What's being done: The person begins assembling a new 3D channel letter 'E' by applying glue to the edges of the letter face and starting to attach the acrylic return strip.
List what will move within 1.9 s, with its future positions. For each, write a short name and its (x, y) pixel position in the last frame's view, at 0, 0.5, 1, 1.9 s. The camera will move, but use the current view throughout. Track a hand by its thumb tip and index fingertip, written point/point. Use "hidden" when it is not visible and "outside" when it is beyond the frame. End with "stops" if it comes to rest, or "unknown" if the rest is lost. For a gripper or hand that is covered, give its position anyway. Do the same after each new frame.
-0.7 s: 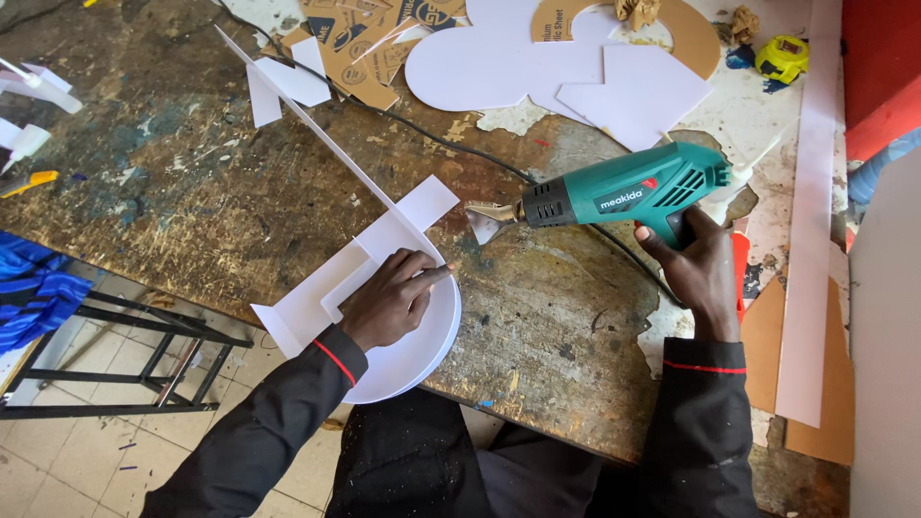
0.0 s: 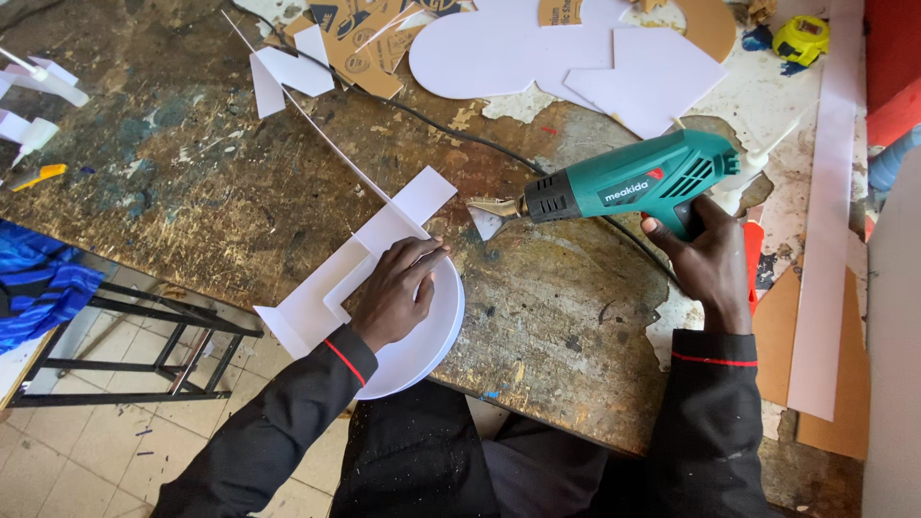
left hand: (427, 276)/(449, 255) (426, 275)/(436, 254) (409, 303)/(410, 261) (424, 282)/(451, 255)
right hand: (644, 223)/(673, 229) (644, 225)/(680, 229) (641, 225)/(660, 213) (646, 224)/(684, 236)

